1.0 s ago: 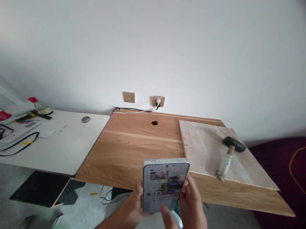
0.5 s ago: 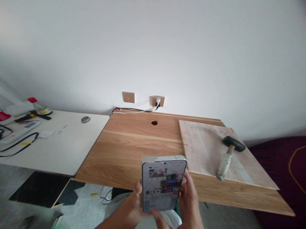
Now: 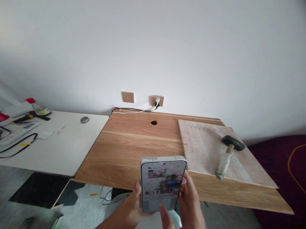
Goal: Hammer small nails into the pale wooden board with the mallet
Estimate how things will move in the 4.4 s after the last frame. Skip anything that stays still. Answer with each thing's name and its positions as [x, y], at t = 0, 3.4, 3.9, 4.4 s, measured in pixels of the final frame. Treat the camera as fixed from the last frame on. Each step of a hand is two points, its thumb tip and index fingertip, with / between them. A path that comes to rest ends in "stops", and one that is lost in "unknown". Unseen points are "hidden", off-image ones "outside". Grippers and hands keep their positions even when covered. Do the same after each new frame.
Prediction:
white smartphone: [162, 185] [175, 198] [171, 194] [170, 194]
left hand: [139, 181]/[172, 185] [146, 201]/[170, 190] [142, 201]/[170, 186] [143, 204]/[169, 187]
right hand: [157, 205]/[180, 170] [175, 192]/[180, 202] [184, 204]/[199, 191] unknown

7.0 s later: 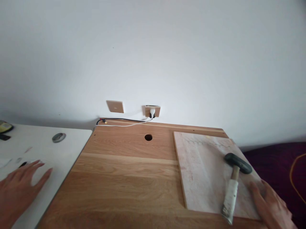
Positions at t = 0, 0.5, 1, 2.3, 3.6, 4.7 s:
pale wooden board: [216, 172] [162, 165] [150, 172] stops
black-headed mallet with white grip: [234, 181] [234, 181] [161, 172] [177, 179] stops
bunch of small nails: hidden [152, 139] [152, 139] [152, 139] [138, 138] hidden
right hand: [250, 180]/[257, 178] [192, 183]/[205, 172] [156, 171]/[156, 172] [170, 140]/[171, 142] [156, 139]/[161, 144] [162, 135]/[164, 139]

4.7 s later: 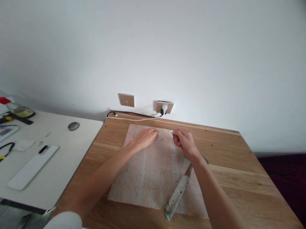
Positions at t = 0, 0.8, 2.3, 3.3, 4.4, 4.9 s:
pale wooden board: [160, 168] [160, 168] [160, 168] [112, 162] [153, 167] [163, 174]
black-headed mallet with white grip: [185, 177] [185, 177] [185, 177] [185, 177] [185, 177] [194, 186]
bunch of small nails: hidden [145, 153] [170, 167] stops
left hand: [159, 137]/[156, 138] [145, 145]/[149, 144] [152, 169]/[155, 159] [75, 158]/[76, 155] [115, 173]/[118, 164] [150, 166]/[152, 162]
right hand: [173, 132]/[175, 137] [163, 142]/[162, 141] [201, 184]/[203, 174] [150, 173]/[154, 163] [192, 177]/[194, 172] [187, 180]/[194, 189]

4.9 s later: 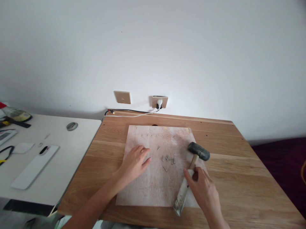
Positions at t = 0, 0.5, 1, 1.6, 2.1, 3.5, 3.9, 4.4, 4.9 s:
black-headed mallet with white grip: [190, 172] [206, 176] [201, 170] [202, 169] [201, 162] [202, 168] [202, 168] [196, 161] [191, 158]
left hand: [148, 158]/[150, 154] [157, 155]/[162, 156] [170, 144]/[172, 145] [180, 136]/[182, 137] [181, 137]/[184, 133] [178, 138]/[180, 139] [174, 135]/[176, 136] [173, 135]/[177, 131] [170, 136]/[175, 131]
right hand: [183, 167]/[190, 175] [203, 174]/[197, 167] [195, 162]/[191, 161] [195, 161]/[191, 162] [195, 154]/[190, 153] [196, 161]/[192, 162] [196, 161]/[191, 160] [189, 156]/[186, 155] [183, 155]/[181, 154]

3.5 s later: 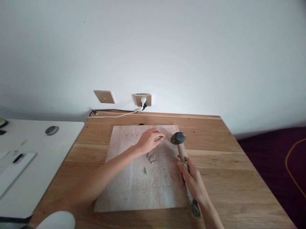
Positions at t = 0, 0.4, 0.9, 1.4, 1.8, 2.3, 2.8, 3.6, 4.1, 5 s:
black-headed mallet with white grip: [185, 168] [185, 168] [178, 161] [174, 158] [178, 165] [180, 167] [176, 166] [169, 160] stops
left hand: [162, 138]/[165, 138] [160, 134]/[162, 135] [159, 135]/[163, 130] [155, 136]/[160, 130] [156, 159]/[158, 156] [153, 135]/[156, 136] [153, 134]/[155, 134] [153, 136]/[156, 130] [147, 149]/[152, 149] [147, 136]/[150, 136]
right hand: [178, 161]/[176, 162] [178, 161]/[176, 159] [171, 156]/[170, 155] [165, 156]/[165, 154] [170, 160]/[170, 160] [172, 162]/[171, 157] [169, 161]/[169, 163] [161, 156]/[162, 157] [158, 156]/[159, 155] [160, 157]/[160, 153]

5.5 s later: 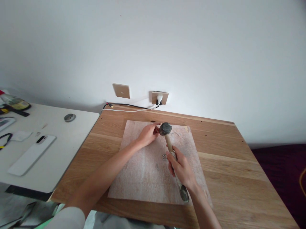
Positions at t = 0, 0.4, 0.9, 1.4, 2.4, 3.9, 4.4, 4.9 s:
black-headed mallet with white grip: [173, 156] [179, 156] [182, 160] [181, 160] [171, 156] [189, 167] [186, 166] [184, 166]
right hand: [166, 151]/[165, 151] [172, 150]/[171, 150] [174, 154]/[174, 155] [173, 154]/[172, 154] [164, 151]/[163, 150] [183, 161]/[182, 157] [180, 160]/[179, 157] [178, 159]/[178, 157]

